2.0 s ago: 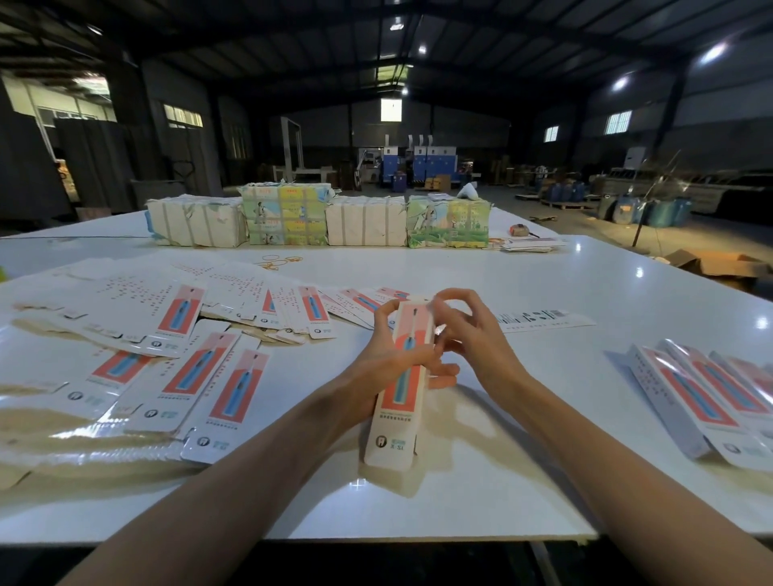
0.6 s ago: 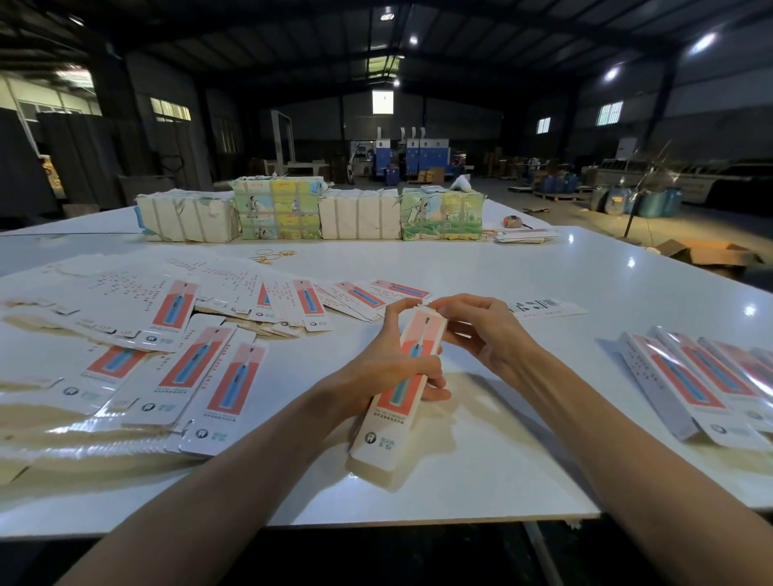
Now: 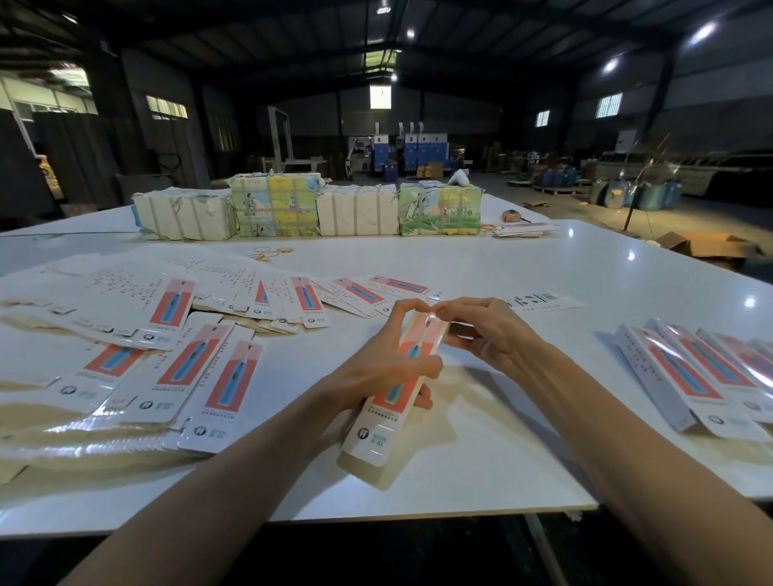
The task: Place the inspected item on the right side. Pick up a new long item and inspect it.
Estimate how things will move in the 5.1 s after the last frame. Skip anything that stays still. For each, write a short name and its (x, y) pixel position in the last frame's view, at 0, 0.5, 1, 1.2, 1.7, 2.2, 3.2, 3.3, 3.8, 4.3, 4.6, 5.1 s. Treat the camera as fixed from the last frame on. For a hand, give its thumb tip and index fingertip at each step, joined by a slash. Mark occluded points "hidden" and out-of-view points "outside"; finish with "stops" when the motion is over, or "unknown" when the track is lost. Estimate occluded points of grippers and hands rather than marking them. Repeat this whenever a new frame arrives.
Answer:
white carton with red and blue toothbrush print: (397, 387) (392, 379) (392, 381) (400, 377) (405, 340) (586, 368) (678, 369) stops
white carton with red and blue toothbrush print: (181, 366) (181, 366) (181, 366) (181, 366) (181, 366) (176, 368) (190, 318) (198, 316) (211, 312) (217, 313) (308, 294) (409, 356)
left hand: (442, 371)/(431, 309) (435, 356)/(413, 297) (434, 357)/(410, 307) (435, 352)/(403, 307) (375, 283)/(406, 299) (276, 351)/(261, 351) (246, 357)/(232, 339) (252, 358)/(229, 333) (252, 341)/(212, 315) (227, 316)/(209, 312) (309, 290)/(281, 257) (407, 297)/(434, 317)
right hand: (439, 320)/(434, 316) (423, 312)/(418, 308) (418, 319)/(413, 315) (417, 316)/(410, 312) (387, 347)/(404, 331) (539, 346)/(552, 330) (439, 334)/(441, 335) (439, 345)/(440, 349) (449, 345)/(447, 348) (450, 349)/(446, 350) (436, 322)/(430, 314) (428, 319)/(433, 297)

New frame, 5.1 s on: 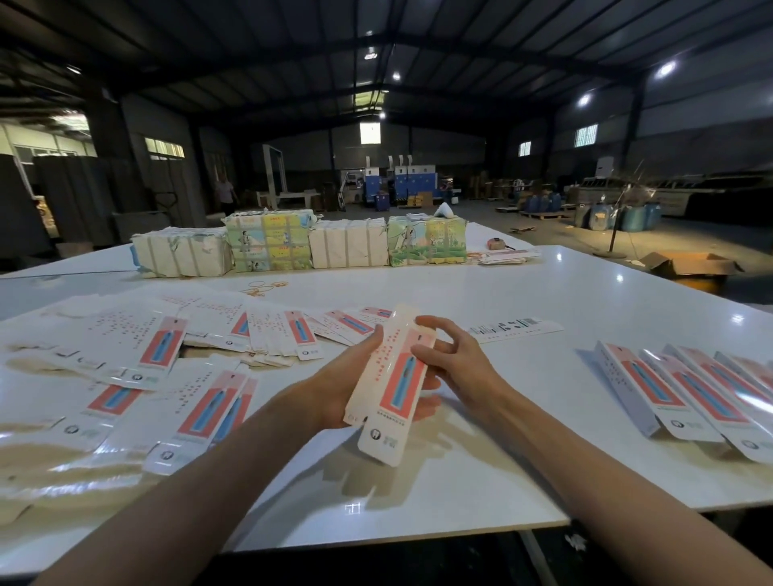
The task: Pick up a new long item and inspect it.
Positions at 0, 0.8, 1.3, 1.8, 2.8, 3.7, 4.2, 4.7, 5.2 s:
white carton with red and blue toothbrush print: (395, 384) (396, 391) (399, 383) (378, 367) (390, 396) (386, 404) stops
left hand: (392, 328)/(419, 346) (394, 338)/(428, 372) (395, 333)/(427, 358) (382, 329)/(406, 352) (420, 375)/(389, 323) (424, 392)/(404, 340) (426, 390)/(406, 337) (425, 397)/(403, 329) (421, 390)/(397, 327)
right hand: (413, 348)/(417, 327) (409, 343)/(419, 341) (426, 328)/(417, 341) (411, 324)/(419, 300) (396, 350)/(397, 331) (425, 338)/(409, 331) (420, 323)/(409, 332) (421, 341)/(415, 338) (420, 331)/(405, 332)

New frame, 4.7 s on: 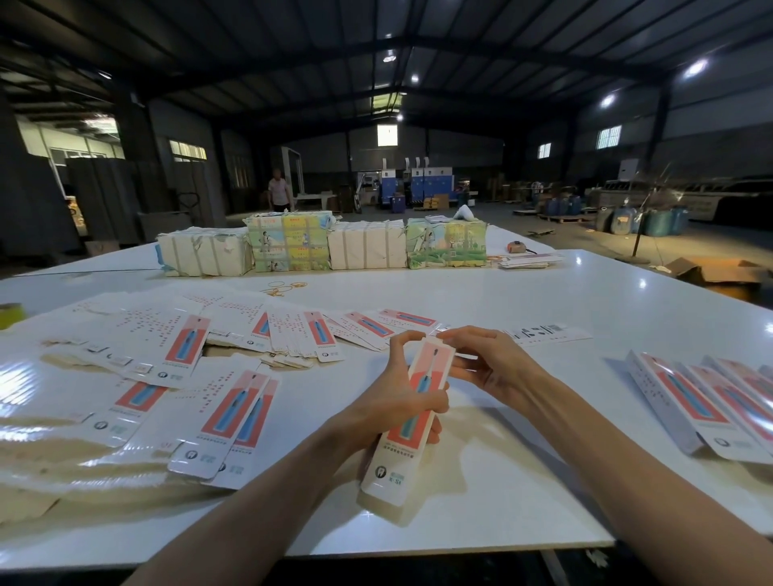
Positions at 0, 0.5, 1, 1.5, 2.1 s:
white carton with red and blue toothbrush print: (409, 418) (406, 415) (404, 411) (414, 407) (414, 378)
left hand: (449, 404)/(427, 334) (444, 397)/(421, 331) (440, 392)/(413, 333) (443, 385)/(406, 338) (390, 331)/(402, 331)
right hand: (444, 346)/(437, 343) (443, 336)/(427, 337) (429, 351)/(423, 335) (425, 351)/(418, 336) (397, 389)/(418, 366)

